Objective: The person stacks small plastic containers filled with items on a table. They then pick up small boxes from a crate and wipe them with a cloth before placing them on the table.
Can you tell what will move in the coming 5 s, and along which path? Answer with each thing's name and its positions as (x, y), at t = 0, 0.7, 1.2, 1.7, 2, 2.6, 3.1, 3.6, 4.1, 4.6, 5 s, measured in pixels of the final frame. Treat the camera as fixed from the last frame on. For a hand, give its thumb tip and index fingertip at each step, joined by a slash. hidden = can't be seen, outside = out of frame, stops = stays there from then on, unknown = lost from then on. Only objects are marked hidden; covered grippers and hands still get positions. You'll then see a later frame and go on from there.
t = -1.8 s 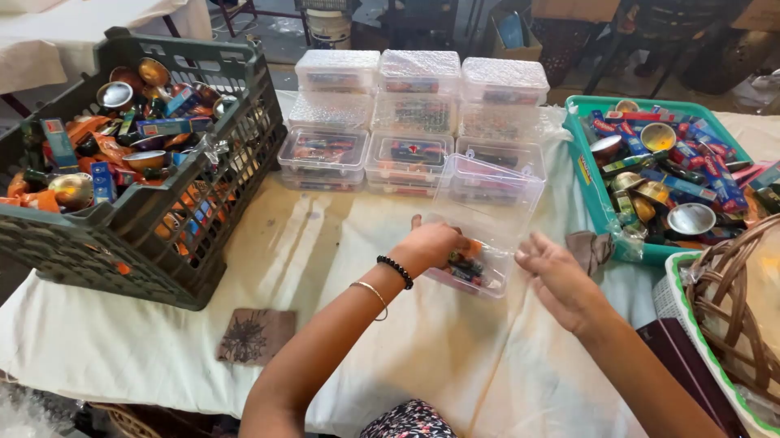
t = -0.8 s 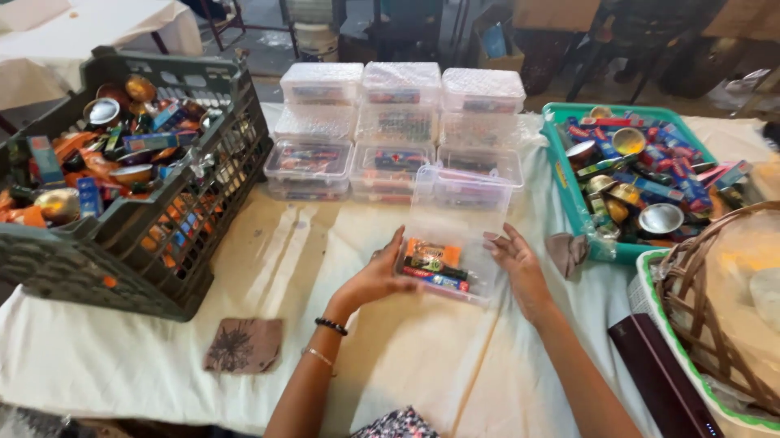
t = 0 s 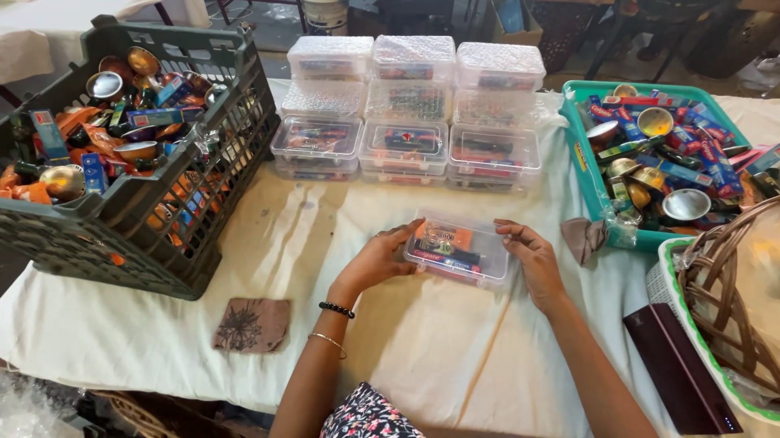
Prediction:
clear box with lilac-rimmed lid: (459, 252) (458, 251) (458, 249) (458, 249) (458, 248) (465, 242) (452, 183) (358, 100) (327, 78) (321, 88) (323, 85)
left hand: (419, 274)/(424, 216) (419, 274)/(425, 221) (420, 274)/(425, 218) (419, 274)/(424, 218) (419, 275)/(424, 218) (423, 269)/(409, 206) (422, 262)/(422, 238) (424, 261)/(430, 243) (459, 275)/(457, 277) (457, 279)/(457, 281) (468, 287)/(469, 285)
right hand: (507, 240)/(498, 234) (505, 241)/(494, 237) (478, 296)/(479, 227) (480, 296)/(478, 228) (479, 295)/(477, 227) (486, 280)/(483, 222) (475, 226)/(470, 160) (368, 124)/(375, 74) (337, 96)/(348, 61) (331, 112)/(337, 70) (348, 117)/(349, 80)

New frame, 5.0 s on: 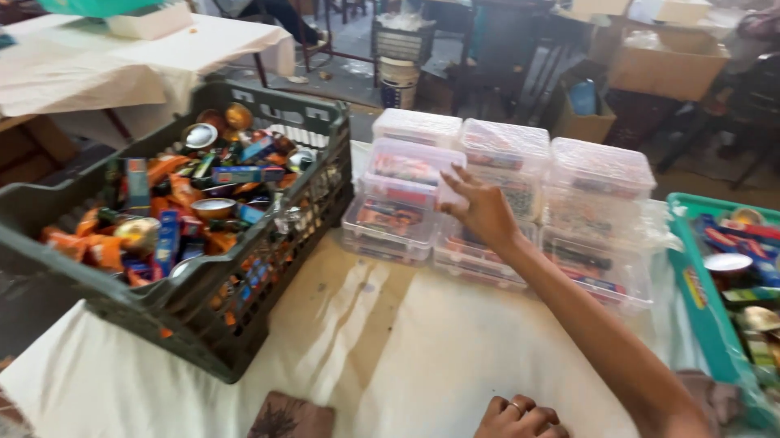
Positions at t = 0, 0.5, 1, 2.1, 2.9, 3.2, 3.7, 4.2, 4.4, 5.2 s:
clear box with lilac-rimmed lid: (412, 172) (427, 234) stops
bubble-wrapped box: (597, 219) (585, 213) (592, 204) (625, 360) (612, 404) (612, 408) (600, 404) (619, 429) (620, 429) (617, 423)
left hand: (552, 437)/(553, 433) outside outside (596, 424)/(579, 353) (620, 368)/(614, 371) (610, 354)/(617, 343) (605, 366)/(615, 345) (632, 420)/(641, 385) (623, 414)/(628, 388) (606, 412)/(611, 405)
right hand: (437, 213)/(444, 174) (598, 229)/(608, 241) (618, 211)/(648, 206) (661, 398)/(757, 360) (644, 376)/(672, 351) (658, 388)/(661, 372) (646, 371)/(632, 342) (671, 387)/(658, 364) (686, 406)/(680, 385) (669, 415)/(665, 390)

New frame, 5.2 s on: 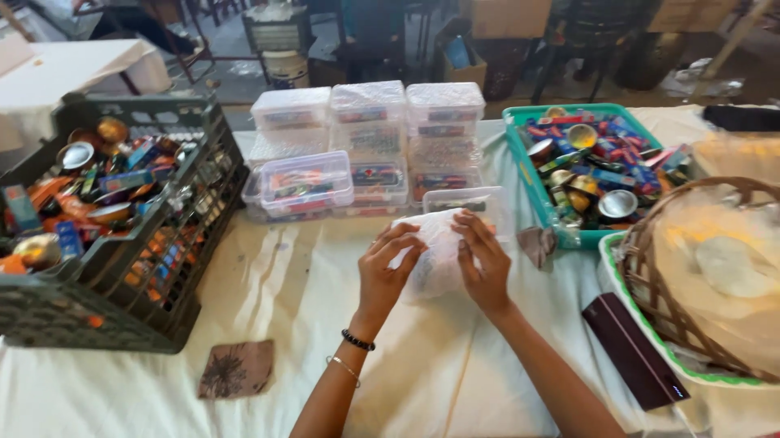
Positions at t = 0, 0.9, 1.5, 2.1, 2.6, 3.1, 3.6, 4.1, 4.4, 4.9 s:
bubble-wrapped box: (433, 255) (430, 252) (426, 252) (420, 256) (422, 248) (425, 250) (438, 179) (451, 69) (439, 77) (432, 79)
left hand: (420, 248)/(418, 241) (422, 250)/(417, 244) (420, 250)/(416, 243) (418, 251)/(415, 242) (416, 249)/(412, 243) (420, 258)/(420, 253) (403, 251)/(407, 237) (432, 279)/(437, 259) (440, 281)/(444, 268) (437, 288)/(443, 270)
right hand: (464, 241)/(456, 225) (589, 236)/(582, 229) (539, 170)/(544, 159) (451, 248)/(430, 229) (450, 298)/(441, 269) (467, 203)/(440, 191) (455, 194)/(452, 163) (447, 86)/(440, 58) (439, 96)/(426, 68) (415, 112)/(414, 85)

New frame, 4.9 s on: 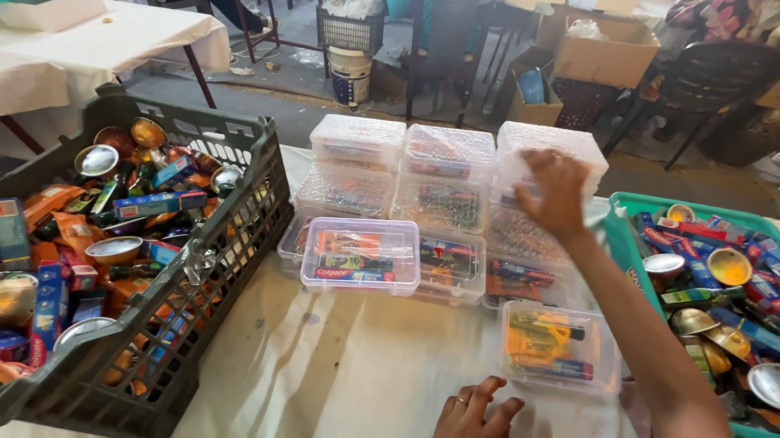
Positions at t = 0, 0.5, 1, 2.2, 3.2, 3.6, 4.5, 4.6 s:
bubble-wrapped box: (441, 203) (441, 210) (458, 127) (441, 138) stops
bubble-wrapped box: (346, 191) (346, 191) (346, 191) (340, 184) (348, 127) stops
left hand: (500, 423)/(515, 405) (511, 424)/(514, 403) (495, 410)/(495, 390) (510, 407)/(505, 400) (509, 408)/(508, 400) (505, 410)/(512, 395) (509, 426)/(519, 412) (516, 429)/(521, 416)
right hand: (515, 187)/(523, 153) (472, 245)/(466, 219) (478, 165)/(484, 139) (368, 213)/(368, 195) (377, 229)/(364, 218) (359, 228)/(358, 205) (383, 216)/(376, 201) (389, 196)/(386, 183)

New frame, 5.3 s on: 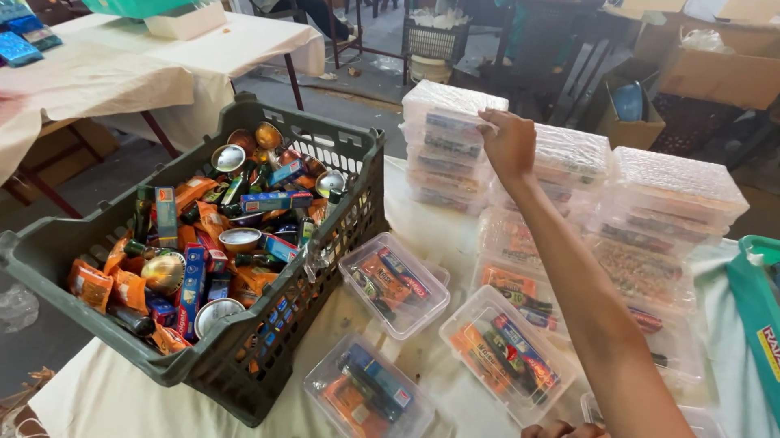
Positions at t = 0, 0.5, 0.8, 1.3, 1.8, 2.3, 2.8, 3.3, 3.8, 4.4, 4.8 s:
bubble-wrapped box: (512, 240) (515, 233) (521, 233) (518, 235) (574, 124) (557, 133) stops
bubble-wrapped box: (636, 270) (636, 270) (636, 270) (636, 270) (636, 270) (636, 270) (600, 265) (727, 144) (671, 159) (693, 165) (693, 165)
clear box of toiletries: (652, 337) (652, 337) (652, 337) (652, 337) (652, 337) (652, 337) (652, 337) (652, 337) (652, 337) (632, 329) (622, 269)
left hand: (585, 434)/(583, 431) outside outside outside outside outside outside outside outside outside outside
right hand: (479, 126)/(481, 110) (536, 265)/(529, 242) (534, 302)/(519, 241) (540, 270)/(536, 249) (613, 150)/(609, 126) (648, 203)/(690, 172) (619, 284)/(664, 270) outside (730, 146)/(733, 159) (580, 345)/(559, 298) (577, 282)/(575, 253)

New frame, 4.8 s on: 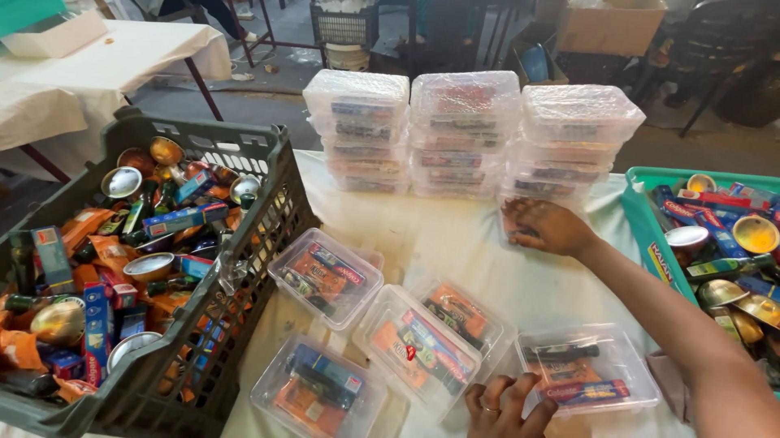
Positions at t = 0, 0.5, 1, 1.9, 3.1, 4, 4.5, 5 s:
clear box with lilac-rimmed lid: (318, 388) (318, 388) (318, 388) (318, 388) (318, 388) (318, 388) (287, 358) outside
clear box of toiletries: (463, 316) (454, 311) (443, 274) (463, 215) (469, 222) stops
clear box of toiletries: (324, 276) (324, 276) (324, 276) (324, 276) (372, 212) stops
left hand: (550, 415)/(546, 406) (554, 413)/(552, 408) (558, 424)/(554, 417) (558, 426)/(552, 425) (560, 419)/(555, 415) (488, 421)/(490, 394) (347, 412)/(315, 367) (373, 423)/(376, 394)
right hand: (513, 242)/(508, 214) (456, 319)/(440, 307) (443, 293)/(435, 260) (451, 237)/(443, 205) (392, 234)/(374, 216) (553, 350)/(504, 288) (632, 341)/(611, 258) (624, 351)/(617, 278)

